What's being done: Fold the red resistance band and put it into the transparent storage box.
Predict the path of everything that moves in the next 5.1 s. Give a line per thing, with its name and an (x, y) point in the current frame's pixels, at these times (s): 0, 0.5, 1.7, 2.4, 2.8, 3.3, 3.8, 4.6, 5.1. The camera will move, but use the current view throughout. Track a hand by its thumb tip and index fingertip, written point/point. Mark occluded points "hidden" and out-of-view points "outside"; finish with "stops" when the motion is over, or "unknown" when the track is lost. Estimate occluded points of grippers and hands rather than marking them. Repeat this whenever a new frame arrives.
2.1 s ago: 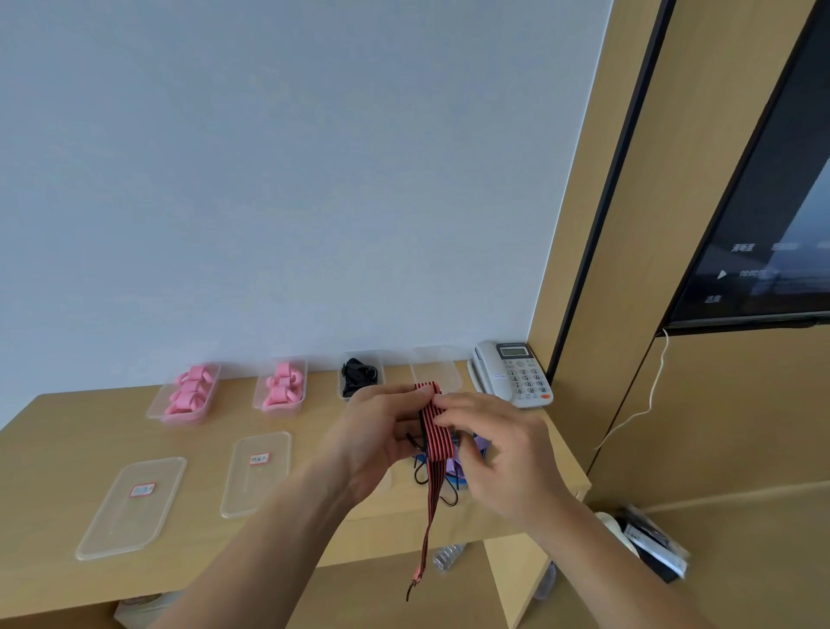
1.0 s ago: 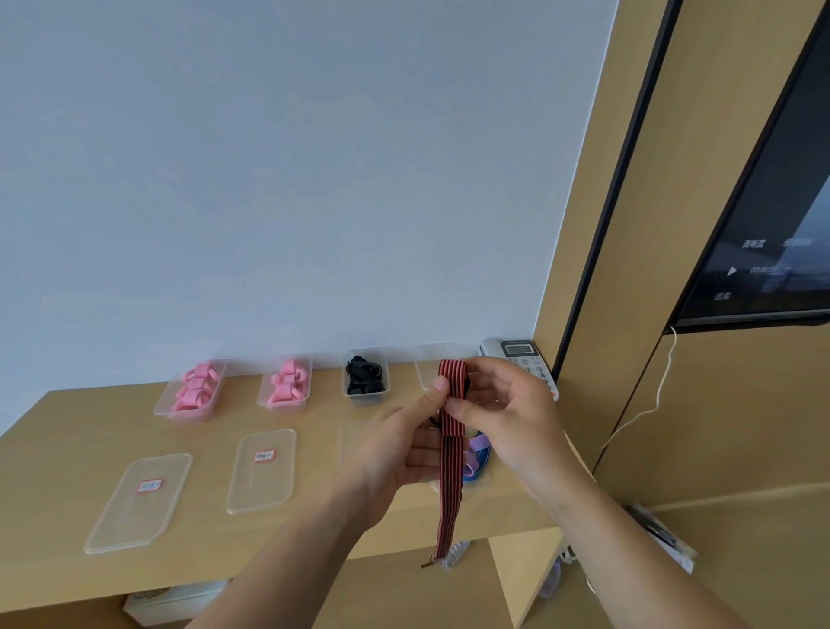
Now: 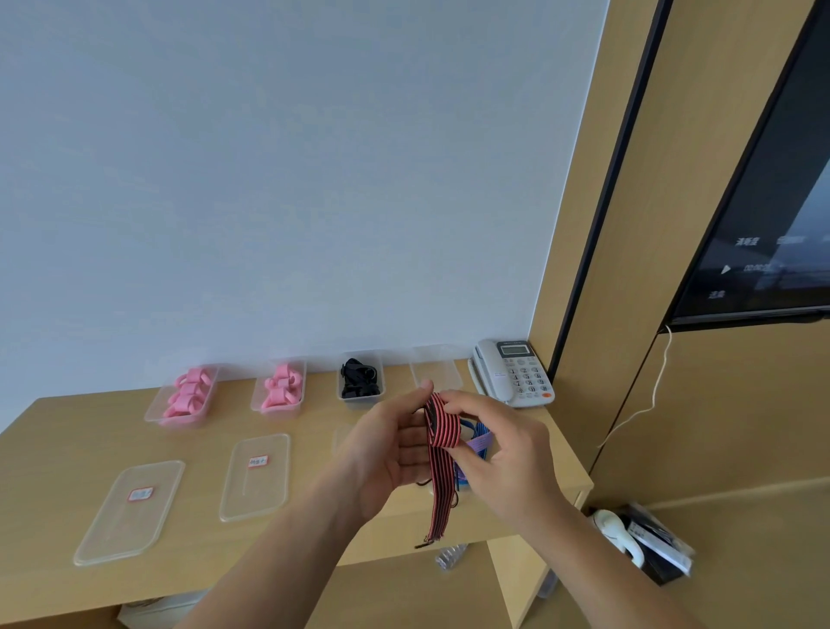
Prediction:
red and black striped band: (442, 438) (432, 437) (449, 424) (435, 439) (425, 434) (439, 435) (458, 418) (453, 418) (452, 413)
left hand: (438, 387)/(454, 422) (435, 393)/(446, 410) (436, 387)/(463, 446) (430, 385)/(443, 405) (426, 396)/(435, 405) (438, 395)/(454, 397) (433, 387)/(468, 424) (441, 394)/(463, 431) (428, 383)/(461, 425)
right hand: (454, 434)/(445, 402) (449, 424)/(441, 410) (447, 405)/(446, 372) (452, 442)/(436, 405) (452, 426)/(434, 412) (441, 413)/(433, 391) (462, 386)/(455, 368) (463, 393)/(449, 393) (454, 385)/(449, 369)

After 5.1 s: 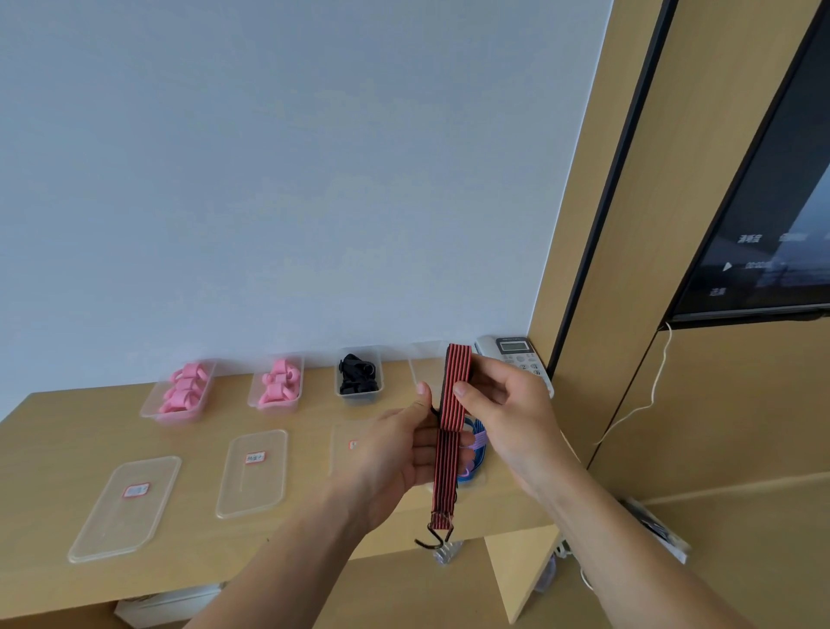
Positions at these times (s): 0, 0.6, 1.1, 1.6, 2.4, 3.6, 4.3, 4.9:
red and black striped band: (453, 412) (448, 428) (445, 431) (448, 430) (457, 423) (434, 383) (428, 355) (423, 366)
left hand: (428, 381)/(462, 424) (431, 375)/(455, 421) (442, 393)/(449, 397) (450, 398)/(438, 380) (463, 403)/(467, 415) (440, 368)/(425, 374) (421, 372)/(410, 377) (416, 373)/(407, 363)
right hand: (455, 384)/(450, 367) (453, 412)/(448, 372) (469, 433)/(454, 393) (455, 442)/(457, 412) (473, 469)/(472, 446) (440, 376)/(442, 368) (430, 366)/(429, 345) (430, 381)/(430, 359)

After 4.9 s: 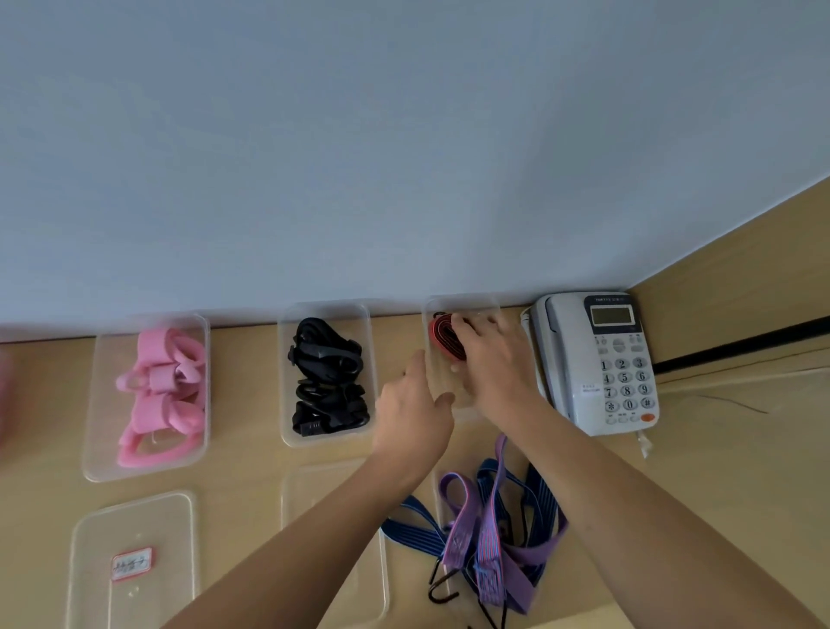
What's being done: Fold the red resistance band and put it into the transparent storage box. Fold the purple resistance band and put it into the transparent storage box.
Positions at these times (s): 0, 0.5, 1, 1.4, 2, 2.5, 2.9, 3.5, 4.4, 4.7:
red and black striped band: (447, 336) (464, 349) stops
purple striped band: (488, 534) (488, 534) (503, 519) (577, 548) outside outside hidden hidden hidden hidden
left hand: (445, 390)/(425, 353) (450, 485)/(446, 467) (466, 540)/(446, 538) (503, 564)/(501, 571) outside outside unknown
right hand: (458, 369)/(461, 322) (510, 488)/(511, 479) (499, 551)/(525, 565) (582, 580)/(583, 570) outside outside unknown

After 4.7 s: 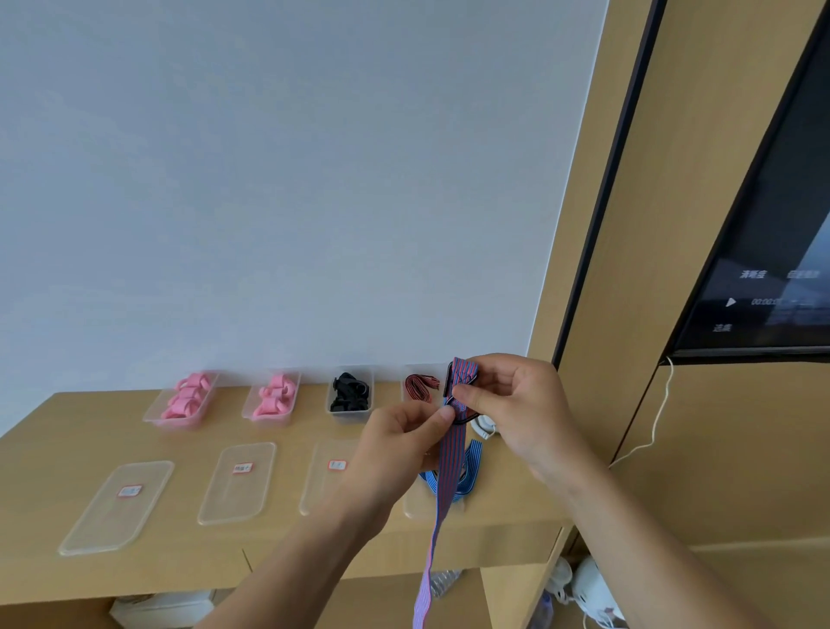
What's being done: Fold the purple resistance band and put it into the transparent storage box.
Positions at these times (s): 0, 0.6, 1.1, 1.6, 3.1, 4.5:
purple striped band: (455, 431) (445, 435) (437, 442) (438, 444) (457, 460) (451, 444)
left hand: (447, 410)/(458, 428) (430, 390)/(458, 419) (433, 398)/(451, 403) (428, 406)/(446, 405) (454, 405)/(471, 437) (453, 405)/(466, 423)
right hand: (454, 392)/(452, 373) (450, 400)/(446, 384) (455, 418)/(437, 417) (447, 421)/(450, 392) (471, 423)/(460, 412) (453, 419)/(449, 400)

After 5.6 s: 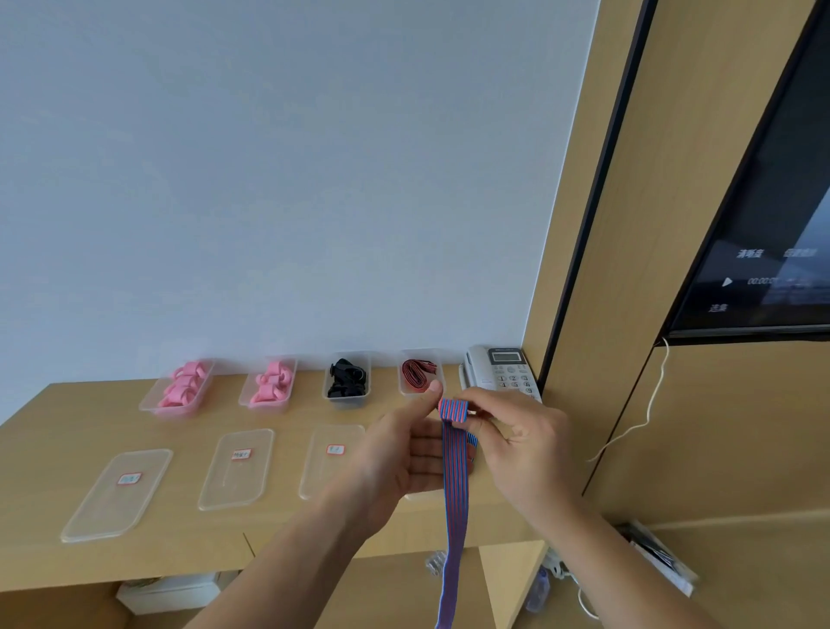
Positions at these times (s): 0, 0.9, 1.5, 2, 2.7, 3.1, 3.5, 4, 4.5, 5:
purple striped band: (454, 444) (456, 450) (468, 444) (473, 444) (461, 464) (453, 458) (459, 452) (471, 430) (466, 436) (455, 449)
left hand: (444, 384)/(467, 433) (449, 416)/(465, 411) (460, 406)/(479, 447) (461, 409)/(473, 456) (451, 431)/(469, 435) (442, 431)/(454, 415) (452, 422)/(465, 407) (466, 396)/(480, 449) (451, 380)/(476, 438) (454, 397)/(470, 408)
right hand: (466, 410)/(455, 389) (465, 423)/(474, 397) (465, 425)/(464, 398) (473, 427)/(477, 401) (494, 459)/(471, 440) (481, 445)/(465, 429) (456, 434)/(450, 410) (468, 407)/(471, 384) (468, 416)/(471, 386) (488, 438)/(464, 407)

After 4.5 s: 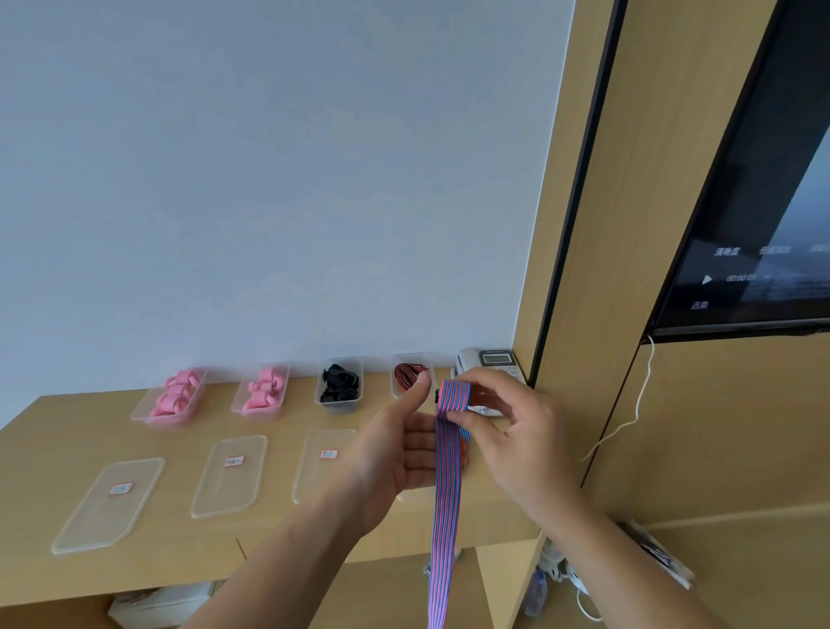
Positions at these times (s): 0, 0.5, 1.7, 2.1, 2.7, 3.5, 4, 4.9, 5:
purple striped band: (450, 428) (440, 441) (430, 408) (434, 390) (429, 416) (425, 421) (433, 400) stops
left hand: (434, 375)/(461, 431) (437, 391)/(454, 402) (427, 362)/(449, 384) (421, 356)/(446, 412) (421, 365)/(442, 390) (417, 383)/(437, 378) (422, 359)/(444, 384) (416, 354)/(435, 396) (415, 355)/(434, 393)
right hand: (451, 409)/(453, 378) (472, 430)/(447, 400) (435, 381)/(431, 365) (442, 368)/(445, 341) (447, 411)/(435, 384) (422, 396)/(432, 366) (436, 374)/(429, 348) (441, 370)/(437, 339) (441, 385)/(436, 356)

